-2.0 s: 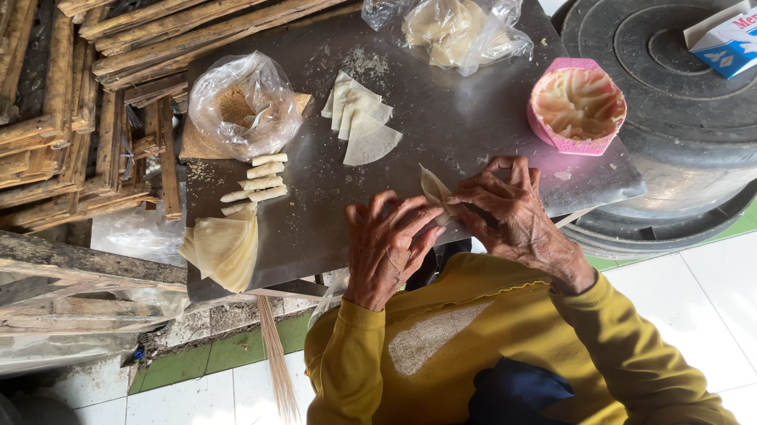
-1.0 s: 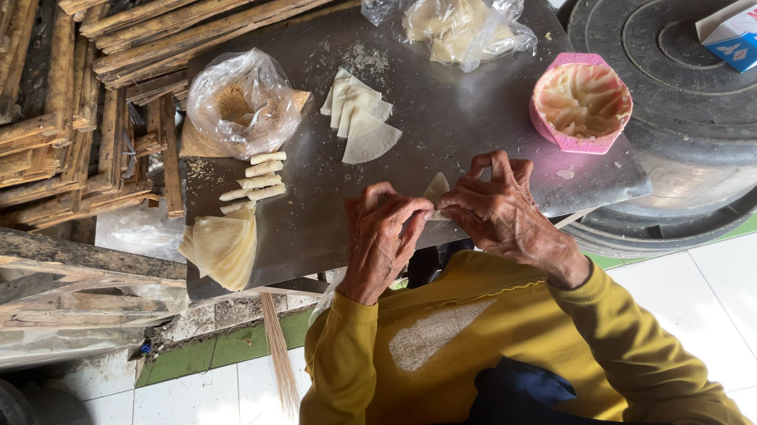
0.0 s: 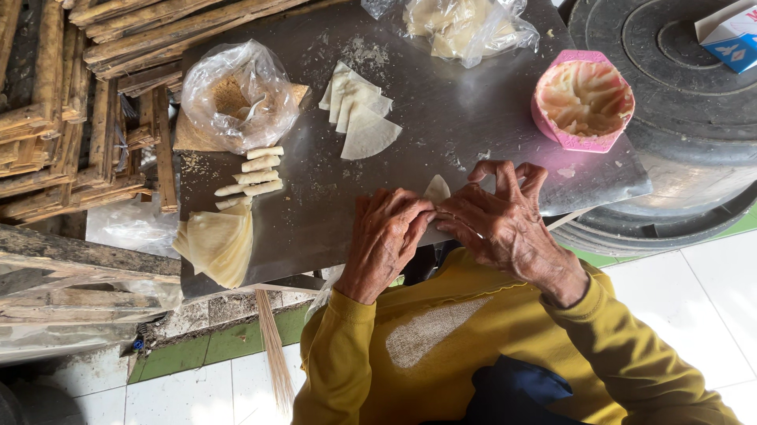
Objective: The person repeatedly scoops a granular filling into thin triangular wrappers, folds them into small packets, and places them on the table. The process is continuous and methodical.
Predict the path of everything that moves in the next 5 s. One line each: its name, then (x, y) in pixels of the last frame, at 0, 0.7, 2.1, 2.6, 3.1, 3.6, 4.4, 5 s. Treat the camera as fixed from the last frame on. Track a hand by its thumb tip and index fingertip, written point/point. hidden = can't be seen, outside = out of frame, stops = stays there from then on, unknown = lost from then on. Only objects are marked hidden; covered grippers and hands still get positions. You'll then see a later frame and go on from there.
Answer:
thin wrapper rolled into a small packet: (436, 196) (436, 196) (433, 195) (429, 185) (430, 173) (367, 188) (278, 208) (278, 208)
thin triangular wrapper: (368, 135) (368, 135) (368, 135) (368, 135) (368, 135) (368, 135) (345, 113) (366, 175)
left hand: (428, 218)/(427, 208) (427, 214)/(427, 205) (422, 206)/(423, 190) (392, 207)/(401, 161) (398, 208)/(407, 151) (330, 203)/(300, 184) (289, 212)/(281, 194) (357, 199)/(352, 181)
right hand: (452, 226)/(441, 207) (442, 213)/(441, 201) (444, 204)/(436, 182) (434, 200)/(435, 174) (435, 193)/(432, 152) (353, 182)/(334, 161) (388, 119)/(367, 107) (388, 201)/(389, 188)

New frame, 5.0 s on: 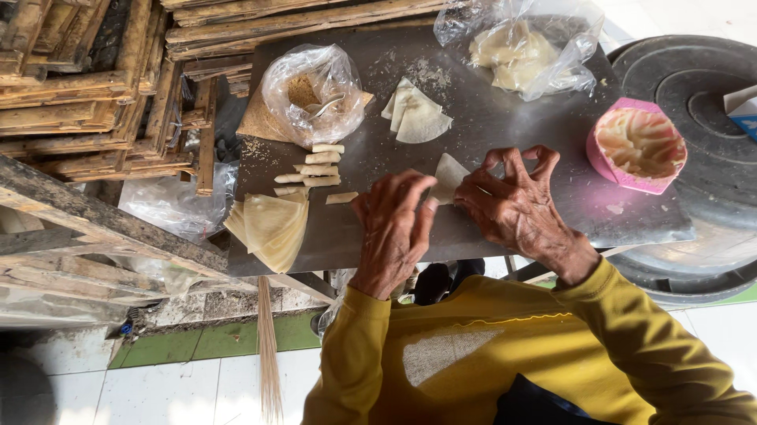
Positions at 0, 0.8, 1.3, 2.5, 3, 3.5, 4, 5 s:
thin triangular wrapper: (450, 178) hidden hidden (470, 183) (470, 183) (470, 183) (470, 183) (498, 184)
small white spoon: (324, 106) (320, 89) (317, 77) (491, 185) (495, 177) (352, 87) (337, 106) (337, 106)
left hand: (432, 200)/(428, 183) (439, 221)/(428, 206) (437, 215)/(427, 202) (444, 211)/(435, 203) (440, 217)/(430, 200) (435, 219)/(429, 206) (445, 210)/(440, 205) (453, 211)/(457, 202)
right hand: (458, 208)/(461, 195) (338, 75)/(338, 76) (343, 61)/(332, 62) (530, 185)/(522, 179) (541, 177)/(531, 175) (399, 80)/(373, 84) (504, 175)/(507, 171) (489, 205)/(488, 186)

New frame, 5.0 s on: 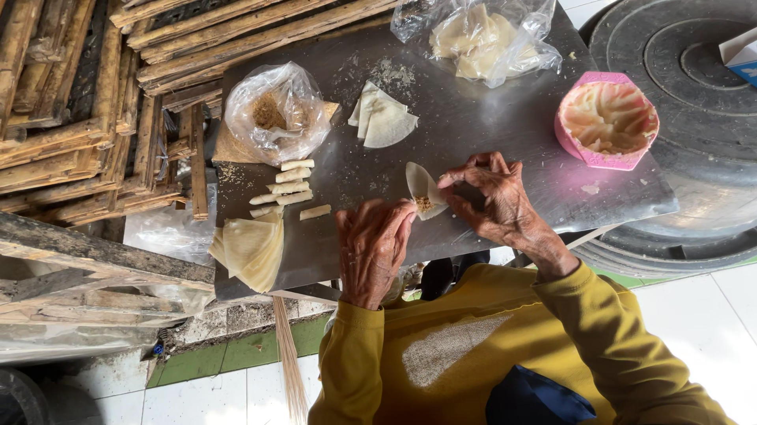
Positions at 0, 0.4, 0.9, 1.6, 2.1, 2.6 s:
right hand: (449, 204)/(443, 186) (441, 210)/(438, 194) (436, 224)/(429, 198) (437, 228)/(443, 200) (453, 208)/(455, 196) (446, 204)/(441, 192)

